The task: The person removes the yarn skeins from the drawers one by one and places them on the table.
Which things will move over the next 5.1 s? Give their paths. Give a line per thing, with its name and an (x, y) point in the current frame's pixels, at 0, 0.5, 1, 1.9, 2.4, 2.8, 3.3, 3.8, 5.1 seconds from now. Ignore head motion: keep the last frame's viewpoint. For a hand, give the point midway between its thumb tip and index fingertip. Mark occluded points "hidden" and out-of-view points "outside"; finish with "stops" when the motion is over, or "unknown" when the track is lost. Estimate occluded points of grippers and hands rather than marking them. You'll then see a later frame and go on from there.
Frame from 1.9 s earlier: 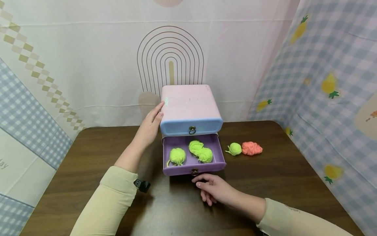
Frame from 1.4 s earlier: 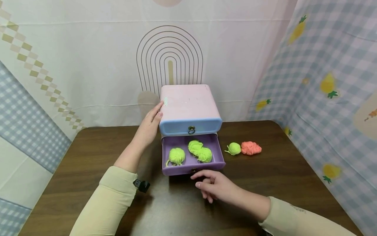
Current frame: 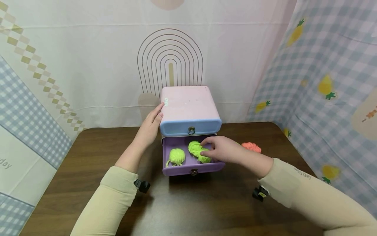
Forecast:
double-lobed lime green yarn bundle: (200, 151) (200, 149) (200, 150) (200, 146) (213, 144) (231, 148) (240, 160) (239, 159) (241, 163)
right hand: (201, 151) (202, 152) (204, 156) (206, 152) (217, 149) (233, 150) (243, 161) (243, 160) (242, 153)

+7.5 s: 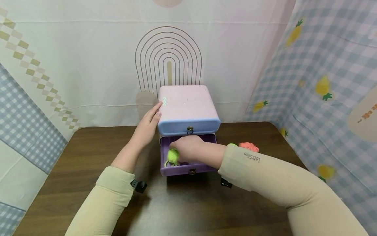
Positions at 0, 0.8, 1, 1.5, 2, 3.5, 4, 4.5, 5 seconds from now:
lime green yarn ball with loose tail: (173, 157) (176, 154) (178, 151) (195, 141) (232, 141) (272, 148) (259, 157) (254, 159) (255, 159)
right hand: (176, 155) (180, 155) (181, 152) (195, 144) (231, 143) (275, 150) (262, 160) (257, 159) (260, 159)

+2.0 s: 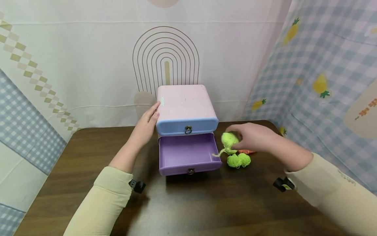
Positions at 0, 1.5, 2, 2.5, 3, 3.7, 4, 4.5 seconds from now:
lime green yarn ball with loose tail: (230, 140) (271, 146) (258, 156) (253, 157) stops
right hand: (229, 142) (273, 148) (261, 158) (256, 158) (259, 157) (231, 175) (217, 179) (201, 180)

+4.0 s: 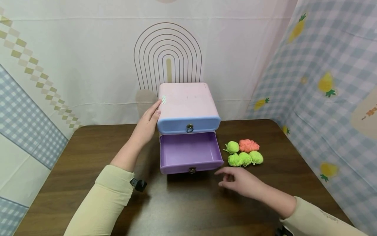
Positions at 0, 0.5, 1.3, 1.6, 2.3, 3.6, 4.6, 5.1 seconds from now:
purple drawer with ring pull: (191, 154) (191, 154) (191, 154) (191, 154) (191, 154) (188, 137) stops
right hand: (219, 179) (202, 180) (195, 180) (192, 179) (191, 175) (186, 147) (192, 155) (191, 156)

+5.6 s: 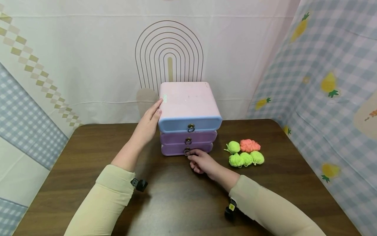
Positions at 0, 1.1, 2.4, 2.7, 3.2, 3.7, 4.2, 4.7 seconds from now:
purple drawer with ring pull: (187, 149) (187, 150) (190, 163) stops
right hand: (189, 156) (187, 157) (191, 183) (191, 185) (193, 191) (196, 185) (200, 161) (197, 162)

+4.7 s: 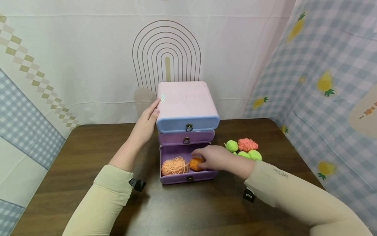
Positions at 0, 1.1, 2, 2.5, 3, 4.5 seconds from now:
dark orange yarn ball: (196, 164) (196, 161) (219, 156) (249, 168) (263, 170) (265, 172)
right hand: (195, 161) (200, 162) (220, 158) (249, 171) (264, 173) (239, 160)

